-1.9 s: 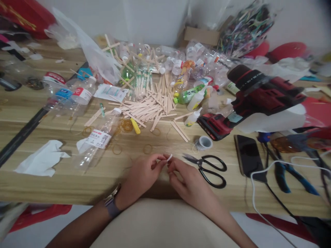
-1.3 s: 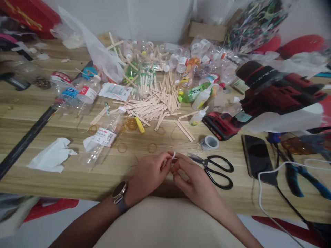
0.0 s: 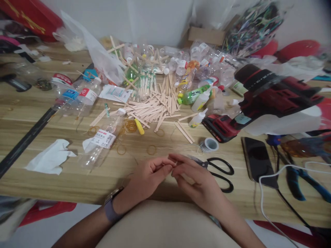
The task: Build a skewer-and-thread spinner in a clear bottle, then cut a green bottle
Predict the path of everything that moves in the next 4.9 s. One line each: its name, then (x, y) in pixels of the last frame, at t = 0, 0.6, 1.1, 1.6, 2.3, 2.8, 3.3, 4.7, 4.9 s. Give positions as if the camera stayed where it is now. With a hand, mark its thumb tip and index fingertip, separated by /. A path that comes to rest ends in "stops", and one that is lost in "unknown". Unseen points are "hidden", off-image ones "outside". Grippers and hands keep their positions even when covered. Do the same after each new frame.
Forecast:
white plastic ring: (172, 165) (171, 166) hidden hidden (169, 165) (168, 163) (174, 166) (174, 173) (174, 172)
thin thread: hidden hidden hidden hidden hidden hidden (170, 160) (175, 176) (175, 175)
left hand: (171, 165)/(177, 170) (168, 161)/(167, 165) (166, 165)/(169, 167) (165, 163)/(166, 168) (168, 164)/(166, 167) (170, 158)/(165, 164) (166, 159)/(164, 165) (165, 172)/(171, 181) (166, 171)/(170, 178)
right hand: (179, 175)/(173, 179) (174, 170)/(170, 154) (171, 163)/(168, 168) (173, 167)/(166, 171) (174, 162)/(171, 164) (173, 163)/(168, 162) (182, 159)/(181, 166) (184, 178)/(186, 187) (188, 171)/(186, 182)

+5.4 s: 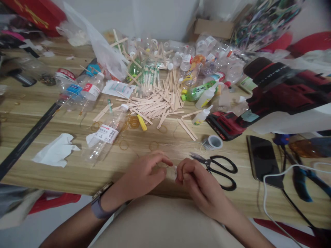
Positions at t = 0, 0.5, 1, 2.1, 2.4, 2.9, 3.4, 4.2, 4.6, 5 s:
white plastic ring: (175, 172) (175, 180) (176, 181) (178, 174) (178, 169) (177, 169) (175, 174) (170, 168) (176, 160) (178, 159)
thin thread: hidden hidden hidden (178, 177) (176, 176) hidden hidden (168, 172) (173, 165) hidden
left hand: (164, 170)/(173, 168) (171, 177)/(173, 176) (171, 180)/(174, 182) (174, 174)/(174, 177) (177, 173)/(175, 175) (173, 172)/(177, 173) (172, 176)/(178, 180) (165, 173)/(163, 179) (174, 163)/(163, 168) (176, 163)/(165, 168)
right hand: (185, 174)/(184, 182) (185, 179)/(184, 186) (185, 183)/(186, 191) (190, 171)/(189, 181) (181, 166)/(184, 179) (177, 162)/(181, 173) (170, 172)/(171, 179) (173, 166)/(172, 166) (179, 172)/(172, 172) (175, 171)/(169, 173)

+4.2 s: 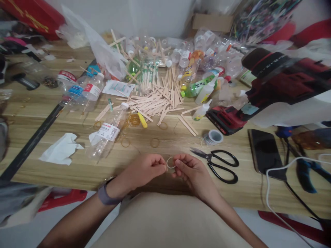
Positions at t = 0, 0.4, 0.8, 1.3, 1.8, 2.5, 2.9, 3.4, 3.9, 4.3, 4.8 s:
white plastic ring: (171, 163) (177, 154) (178, 153) (176, 154) (169, 153) (173, 164) (169, 162) (171, 161) stops
thin thread: (169, 166) (173, 160) hidden hidden hidden hidden hidden hidden hidden hidden hidden
left hand: (166, 167)/(164, 174) (175, 157)/(164, 163) (177, 157)/(166, 162) (177, 157)/(168, 163) (171, 154)/(170, 160) (172, 166)/(175, 173) (168, 163)/(169, 171) (169, 161)/(167, 168) (169, 162)/(172, 166) (169, 158)/(168, 163) (172, 156)/(168, 164)
right hand: (174, 160)/(172, 161) (180, 165)/(173, 165) (176, 165)/(170, 167) (184, 162)/(178, 165) (178, 164)/(174, 171) (175, 161)/(174, 165) (172, 164)/(169, 163) (176, 163)/(171, 166) (176, 160)/(175, 165) (175, 157)/(173, 159) (174, 160)/(170, 159)

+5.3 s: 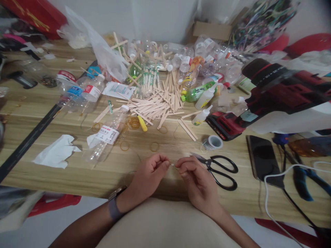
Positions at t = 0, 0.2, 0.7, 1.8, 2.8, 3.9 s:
white plastic ring: (173, 166) (174, 168) (177, 169) hidden (155, 162) (169, 161)
thin thread: (173, 165) (174, 166) (179, 169) hidden (176, 166) (168, 166)
left hand: (169, 161)/(169, 167) (167, 164)/(172, 166) (172, 173)/(173, 176) (167, 170)/(175, 179) (154, 168)/(160, 169) (167, 164)/(172, 167)
right hand: (182, 168)/(180, 175) (182, 170)/(179, 176) (186, 162)/(183, 168) (180, 166)/(179, 171) (201, 170)/(200, 175) (172, 170)/(166, 169)

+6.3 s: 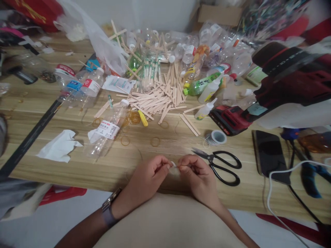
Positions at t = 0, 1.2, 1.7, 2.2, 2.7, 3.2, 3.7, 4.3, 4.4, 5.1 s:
thin thread: (175, 166) hidden hidden hidden hidden hidden (172, 167) (177, 163) (181, 163) (172, 171)
left hand: (169, 165)/(171, 170) (173, 170)/(173, 177) (172, 171)/(172, 179) (166, 170)/(168, 175) (167, 170)/(167, 174) (168, 170)/(170, 173) (173, 166)/(167, 171) (170, 167)/(165, 170) (167, 166)/(163, 170) (170, 167)/(166, 171)
right hand: (179, 164)/(182, 168) (168, 172)/(173, 176) (170, 173)/(173, 168) (171, 169)/(170, 171) (174, 172)/(170, 178) (174, 168)/(175, 173) (178, 168)/(173, 170) (191, 161)/(188, 166) (197, 156)/(194, 161) (179, 174)/(176, 174)

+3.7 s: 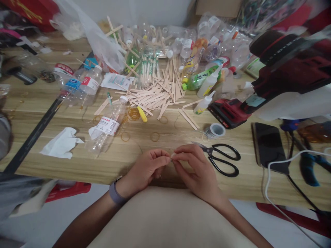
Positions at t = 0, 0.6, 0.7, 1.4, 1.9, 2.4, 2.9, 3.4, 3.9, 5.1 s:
white plastic ring: (172, 156) (168, 153) (168, 160) (170, 159) (172, 160) (178, 156) (182, 142) (178, 141) (170, 136) (177, 139)
thin thread: (171, 159) (176, 155) (180, 156) (172, 163) (171, 164) (179, 160) (185, 146) (181, 146) (171, 141) (182, 139)
left hand: (172, 158)/(167, 164) (169, 159)/(165, 163) (167, 158)/(162, 163) (169, 160)/(166, 163) (169, 161)/(168, 164) (175, 159)/(178, 160) (184, 146)/(183, 147) (180, 145)/(181, 147) (170, 142)/(172, 142) (144, 140)/(148, 131)
right hand: (177, 160)/(173, 162) (190, 153)/(187, 158) (196, 148)/(193, 153) (178, 166)/(175, 166) (177, 166)/(177, 171) (185, 160)/(188, 167) (191, 145)/(192, 151) (185, 144)/(189, 149) (174, 140)/(175, 146) (183, 138)/(188, 143)

